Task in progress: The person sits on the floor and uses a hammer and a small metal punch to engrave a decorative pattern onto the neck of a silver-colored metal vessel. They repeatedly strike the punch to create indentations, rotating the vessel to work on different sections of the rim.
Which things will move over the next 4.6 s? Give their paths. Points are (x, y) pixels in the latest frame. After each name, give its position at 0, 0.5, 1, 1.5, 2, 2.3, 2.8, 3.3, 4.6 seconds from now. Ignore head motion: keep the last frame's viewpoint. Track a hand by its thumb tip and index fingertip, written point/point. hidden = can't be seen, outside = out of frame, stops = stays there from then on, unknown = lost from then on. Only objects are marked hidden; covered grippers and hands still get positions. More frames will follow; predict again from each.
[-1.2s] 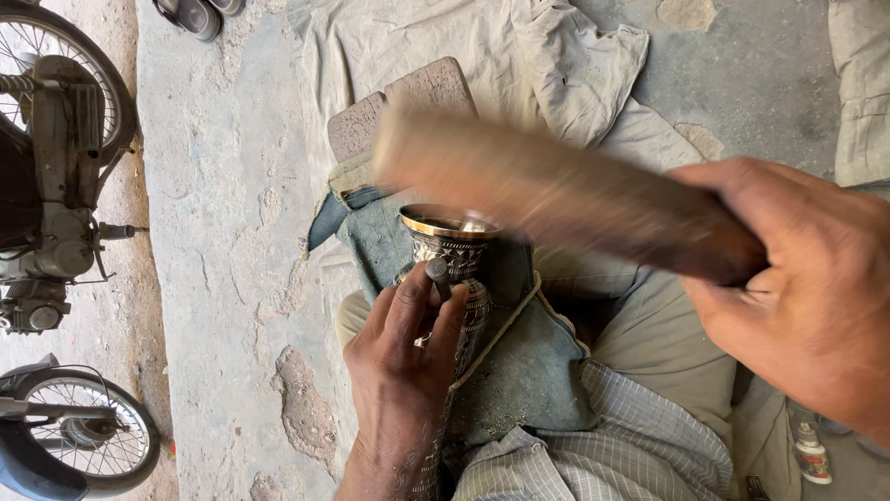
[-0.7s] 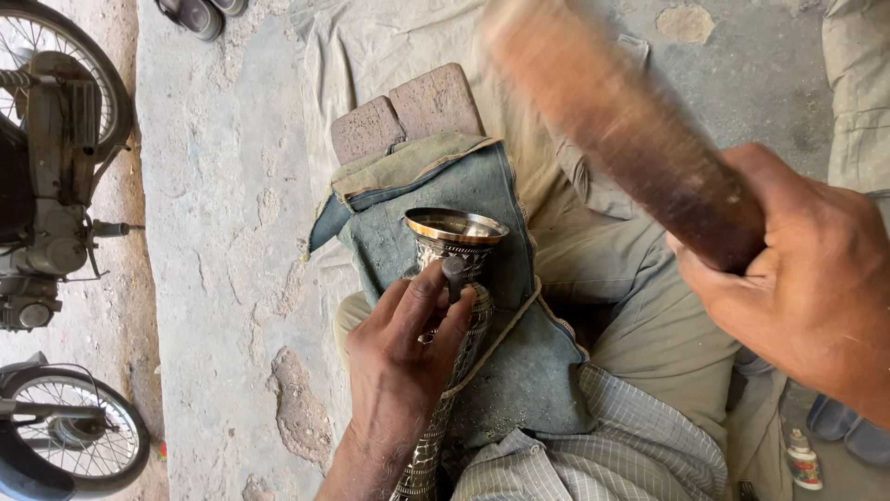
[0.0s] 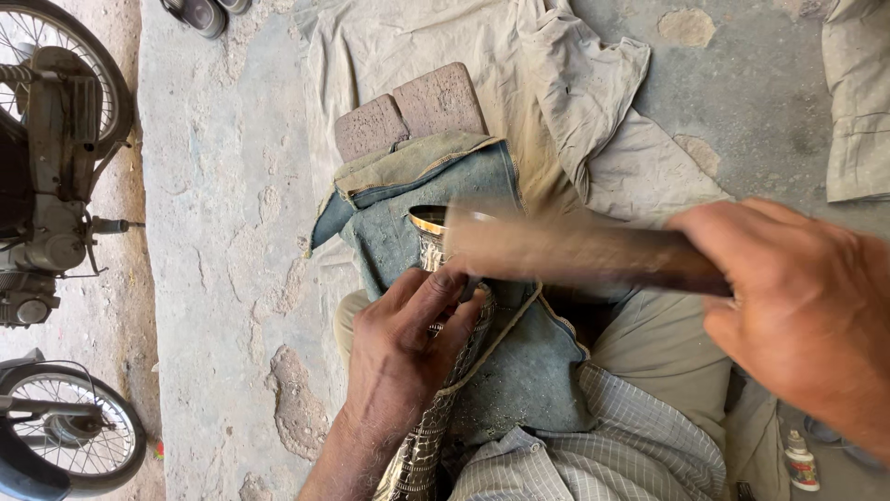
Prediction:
wooden mallet stick: (591, 250) (592, 176) (594, 148) (629, 155) (748, 119) (600, 118) (584, 196) (625, 157) (607, 186)
small metal punch: (453, 283) (448, 255) (456, 257) (471, 260) (443, 245) (453, 243) (462, 246) (473, 255) (465, 243)
left hand: (477, 306)/(467, 266) (466, 289)/(445, 249) (470, 295)/(453, 242) (478, 298)/(465, 245) (459, 277)/(445, 233) (468, 279)/(454, 223) (468, 283)/(459, 227) (474, 294)/(471, 234) (472, 285)/(465, 221)
right hand: (710, 290)/(686, 242) (697, 241)/(684, 188) (661, 230)/(661, 183) (663, 253)/(675, 220) (668, 243)/(674, 205) (664, 222)/(656, 163) (713, 235)/(679, 199) (673, 244)/(683, 201) (714, 252)/(688, 193)

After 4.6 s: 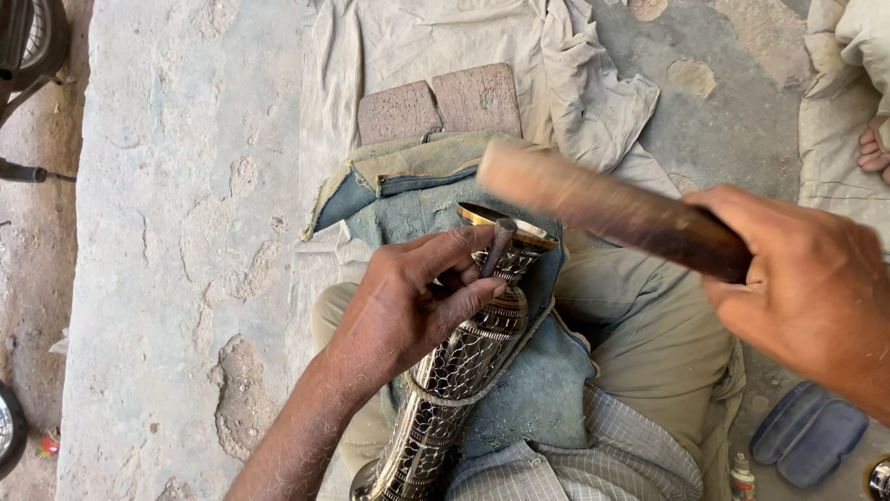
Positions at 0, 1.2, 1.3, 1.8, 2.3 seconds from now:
wooden mallet stick: (619, 212) (656, 161) (645, 178) (739, 129) (655, 146)
small metal punch: (496, 248) (494, 237) (497, 238) (504, 247) (492, 224)
left hand: (500, 292)/(499, 226) (498, 282)/(500, 223) (500, 285)/(506, 225) (506, 296)/(518, 233) (492, 269)/(501, 207)
right hand: (712, 287)/(694, 230) (714, 256)/(704, 218) (715, 262)/(706, 217) (713, 251)/(719, 213) (711, 240)/(693, 187)

